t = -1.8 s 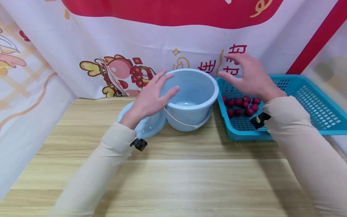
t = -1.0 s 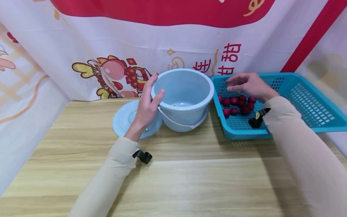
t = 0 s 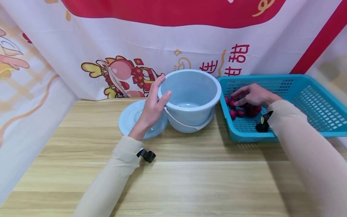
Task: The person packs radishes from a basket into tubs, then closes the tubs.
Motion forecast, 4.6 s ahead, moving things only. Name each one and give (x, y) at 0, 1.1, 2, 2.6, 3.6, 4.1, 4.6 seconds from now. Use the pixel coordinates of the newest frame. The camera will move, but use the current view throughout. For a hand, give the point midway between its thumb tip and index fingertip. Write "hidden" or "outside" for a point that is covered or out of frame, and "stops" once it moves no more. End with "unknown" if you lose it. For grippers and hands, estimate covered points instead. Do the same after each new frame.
small red radish: (232, 104) (232, 101) (230, 80) (218, 69) (199, 81) (199, 82) (198, 84)
right hand: (229, 99) (230, 99) (228, 76) (217, 66) (197, 80) stops

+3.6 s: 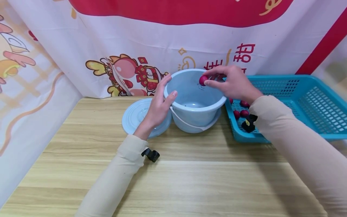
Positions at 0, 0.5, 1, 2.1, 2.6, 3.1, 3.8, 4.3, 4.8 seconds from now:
small red radish: (236, 115) (236, 115) (236, 115) (236, 115) (236, 115) (236, 115) (236, 115) (237, 113) (234, 103)
right hand: (202, 80) (201, 82) (201, 82) (203, 80) (229, 73) (234, 95) (232, 109) (232, 112) (230, 101)

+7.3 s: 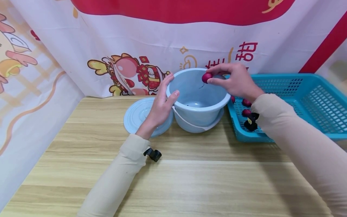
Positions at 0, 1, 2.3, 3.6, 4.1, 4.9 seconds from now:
small red radish: (207, 78) (206, 79) (206, 106) stops
small red radish: (233, 99) (233, 99) (233, 99) (233, 99) (234, 98) (235, 81)
right hand: (205, 76) (204, 77) (229, 69) (229, 96) (229, 98) (232, 77)

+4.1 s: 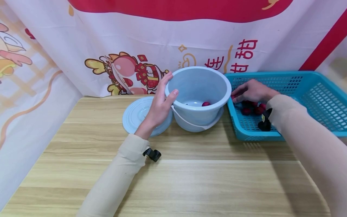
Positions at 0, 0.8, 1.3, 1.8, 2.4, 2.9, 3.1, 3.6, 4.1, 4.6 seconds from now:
small red radish: (234, 96) (235, 79) (223, 65) (206, 72) (200, 81) (199, 83) (199, 83) (196, 97) hidden hidden
right hand: (229, 97) (231, 76) (222, 62) (204, 70) (198, 80) (197, 82) (197, 82) (199, 83) (201, 78) (228, 73)

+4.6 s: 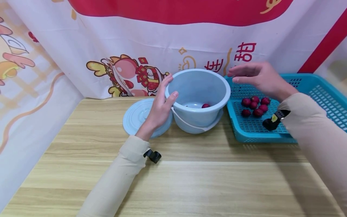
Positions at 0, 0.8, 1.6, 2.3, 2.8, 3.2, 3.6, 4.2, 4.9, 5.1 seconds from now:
small red radish: (246, 113) (246, 113) (246, 113) (244, 109) (237, 94) (237, 84) (235, 74) (219, 69) (206, 78) (205, 79)
right hand: (228, 75) (245, 94) (243, 109) (240, 106) (233, 92) (234, 81) (233, 70) (218, 68) (205, 76) (204, 78)

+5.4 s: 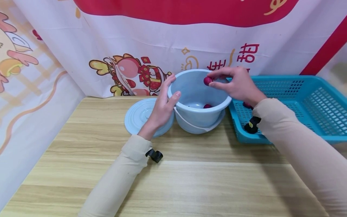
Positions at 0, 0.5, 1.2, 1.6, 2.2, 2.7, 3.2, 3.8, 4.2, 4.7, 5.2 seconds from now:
right hand: (206, 80) (205, 83) (205, 84) (205, 85) (209, 78) (234, 72) (244, 82) (247, 90) (247, 95) (246, 100) (244, 101)

